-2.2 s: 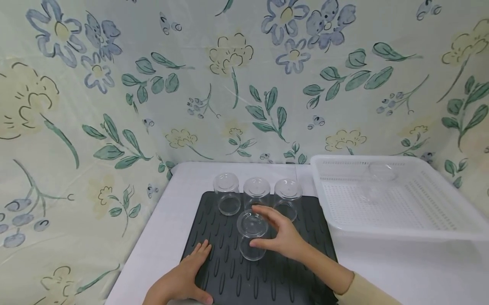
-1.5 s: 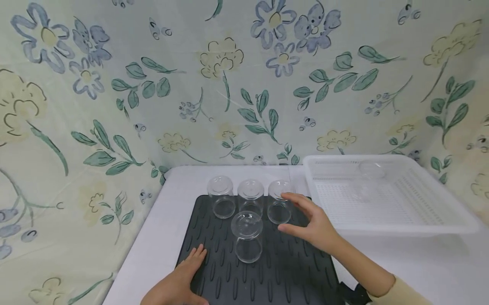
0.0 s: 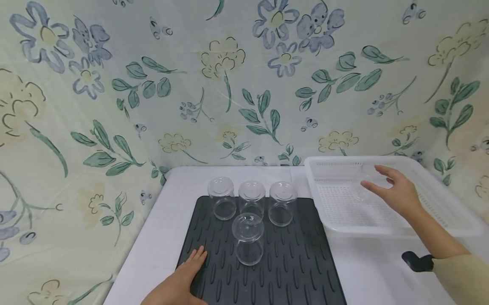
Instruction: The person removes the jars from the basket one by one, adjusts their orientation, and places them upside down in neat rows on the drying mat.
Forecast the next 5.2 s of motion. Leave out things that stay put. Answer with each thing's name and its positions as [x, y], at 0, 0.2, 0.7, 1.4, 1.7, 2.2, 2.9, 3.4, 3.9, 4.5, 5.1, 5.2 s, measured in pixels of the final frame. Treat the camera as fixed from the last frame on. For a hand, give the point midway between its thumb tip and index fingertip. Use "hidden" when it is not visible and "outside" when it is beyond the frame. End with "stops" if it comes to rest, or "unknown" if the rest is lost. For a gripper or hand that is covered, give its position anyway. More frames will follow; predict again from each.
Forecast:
clear plastic jar: [369, 182] [369, 182] [371, 181] [370, 181] [369, 182] [369, 183] [371, 185] [370, 182] [366, 184] [354, 196] [330, 214] [328, 218]
right hand: [376, 174] [380, 173] [384, 170] [383, 173] [382, 175] [383, 175] [386, 175] [385, 174] [382, 176] [369, 185] [344, 205] [340, 209]

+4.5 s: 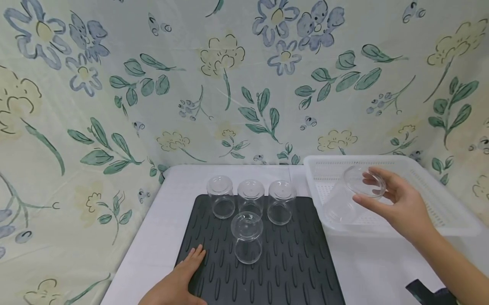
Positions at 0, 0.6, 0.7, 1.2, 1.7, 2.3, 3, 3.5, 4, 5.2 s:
clear plastic jar: [354, 195] [331, 213] [328, 217] [311, 229] [303, 239] [296, 244] [293, 247] [292, 242] [293, 243] [310, 234]
left hand: [211, 277] [211, 277] [211, 277] [215, 258] [267, 235] [299, 232] [300, 235] [300, 231] [300, 233] [287, 231]
right hand: [368, 184] [343, 204] [340, 208] [322, 219] [312, 227] [303, 233] [303, 235] [302, 248] [289, 258] [335, 237]

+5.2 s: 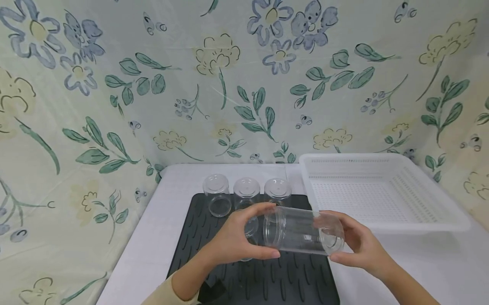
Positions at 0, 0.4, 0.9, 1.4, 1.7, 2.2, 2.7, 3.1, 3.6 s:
clear plastic jar: [303, 230] [309, 227] [310, 228] [309, 232] [308, 233] [309, 233] [305, 235] [292, 239] hidden
left hand: [281, 228] [286, 231] [292, 240] [298, 249] [300, 250] [298, 246] [270, 232] [232, 227] unknown
right hand: [328, 233] [340, 222] [336, 217] [326, 222] [321, 225] [322, 225] [317, 225] [302, 227] unknown

